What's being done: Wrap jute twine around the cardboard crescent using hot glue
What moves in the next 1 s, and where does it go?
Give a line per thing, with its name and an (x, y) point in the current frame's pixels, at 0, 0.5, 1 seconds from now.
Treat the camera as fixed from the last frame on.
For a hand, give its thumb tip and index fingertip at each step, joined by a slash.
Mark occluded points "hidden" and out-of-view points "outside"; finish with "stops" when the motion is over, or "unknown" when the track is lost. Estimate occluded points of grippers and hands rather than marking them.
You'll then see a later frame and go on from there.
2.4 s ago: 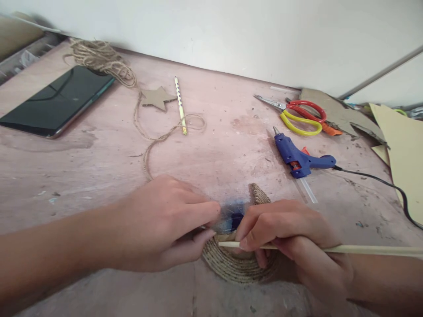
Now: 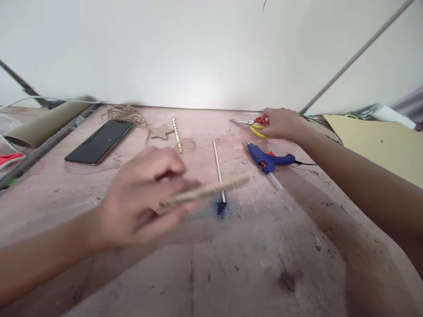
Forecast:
twine-covered cardboard crescent: (195, 193) (148, 155) (140, 168)
red and yellow scissors: (254, 125) (252, 149) (248, 202)
left hand: (196, 197)/(192, 197) (160, 179)/(145, 211) (164, 190)/(148, 217)

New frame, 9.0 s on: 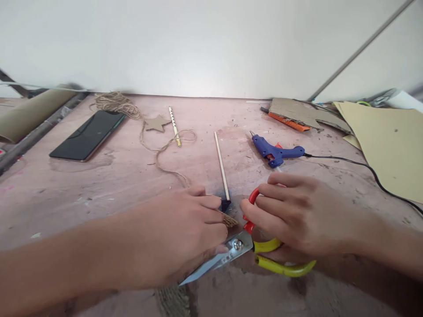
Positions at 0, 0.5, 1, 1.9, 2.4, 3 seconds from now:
twine-covered cardboard crescent: (185, 255) (175, 250) (175, 250) (226, 268) (185, 214) (196, 211)
red and yellow scissors: (251, 243) (257, 219) (258, 195) (258, 150) (242, 110) (242, 110)
jute twine: (116, 104) (116, 104) (115, 98) (110, 97) stops
right hand: (247, 235)/(246, 212) (253, 213)/(257, 197) (259, 188)/(265, 180) (255, 156)/(261, 144) (244, 135)/(251, 149) (217, 190)/(218, 198)

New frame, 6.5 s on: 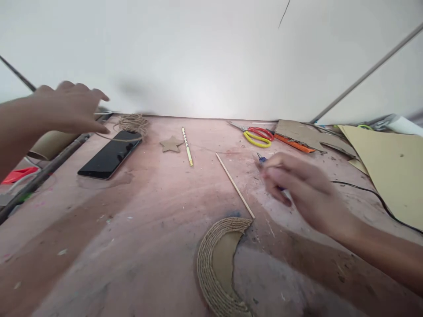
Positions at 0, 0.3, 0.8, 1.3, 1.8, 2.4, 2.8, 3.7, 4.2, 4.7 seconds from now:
twine-covered cardboard crescent: (217, 257) (217, 257) (225, 246) (222, 230) (225, 223) stops
blue hot glue gun: (271, 167) (271, 167) (273, 172) (273, 210) (271, 201) (281, 211) (282, 230) (281, 238) stops
jute twine: (131, 124) (139, 127) (141, 126) (141, 125) (144, 124) (149, 125) (155, 130) (160, 138) (159, 141) (161, 142)
left hand: (138, 120)/(117, 111) (207, 202)/(235, 182) (225, 246)/(212, 251) (211, 240)/(198, 252) (210, 233)/(208, 239) (210, 225)/(219, 223) (212, 224)/(229, 214) (217, 240)/(228, 214) (218, 243)/(229, 215) (220, 239)/(229, 212)
right hand: (265, 168)/(273, 186) (214, 205)/(212, 218) (284, 178)/(273, 173) (258, 211)/(256, 199) (259, 208)/(255, 200) (270, 218)/(273, 221) (270, 221)/(273, 231) (266, 229)/(271, 238) stops

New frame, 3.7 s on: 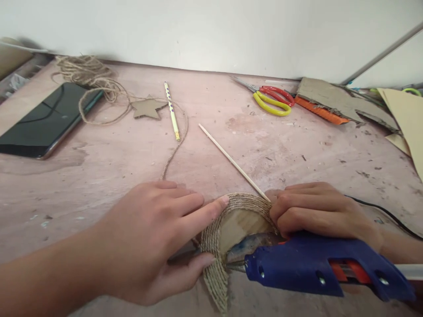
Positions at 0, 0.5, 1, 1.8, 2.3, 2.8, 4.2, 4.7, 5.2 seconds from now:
blue hot glue gun: (321, 266) (317, 271) (314, 267) (313, 262) (312, 262) (310, 258) (306, 247) (303, 242) (301, 239)
right hand: (286, 239)/(287, 244) (289, 238)/(292, 241) (283, 237)/(286, 239) (286, 236)/(290, 239) (283, 235)/(289, 238) (282, 233)/(289, 236) (275, 231)/(285, 229) (290, 250)/(286, 230) (290, 248)/(288, 229)

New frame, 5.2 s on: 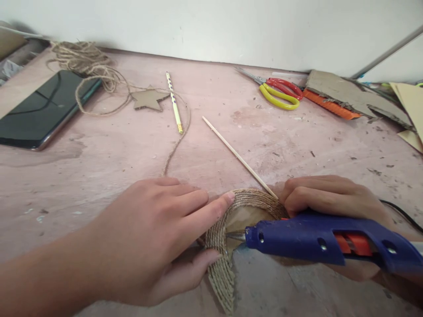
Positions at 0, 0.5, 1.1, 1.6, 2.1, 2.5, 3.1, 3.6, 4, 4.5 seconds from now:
twine-covered cardboard crescent: (227, 224) (228, 223) (227, 223) (229, 223) (234, 232) (234, 232) (217, 227) (225, 233) (224, 228) (223, 225)
wooden stick: (239, 157) (239, 157) (239, 157) (239, 157) (239, 157) (235, 154) (265, 139) hidden hidden (340, 241)
blue hot glue gun: (324, 240) (325, 238) (324, 235) (322, 152) (319, 141) stops
jute twine: (83, 61) (83, 60) (83, 59) (68, 47) (21, 21) (39, 38) (37, 35) (44, 36) (82, 61) (86, 64)
left hand: (217, 247)/(233, 207) (219, 246)/(234, 205) (224, 245)/(227, 209) (215, 242)/(215, 224) (222, 312)/outside outside (232, 308)/outside (202, 236)/(204, 273) (196, 241)/(189, 294) (209, 263)/(203, 286)
right hand: (302, 248)/(297, 228) (298, 254)/(307, 229) (288, 239)/(300, 227) (297, 163)/(299, 150) (320, 144)/(310, 136) (246, 156)/(233, 152) (273, 143)/(254, 146) (349, 219)/(296, 216) (320, 243)/(326, 283) (295, 229)/(306, 278)

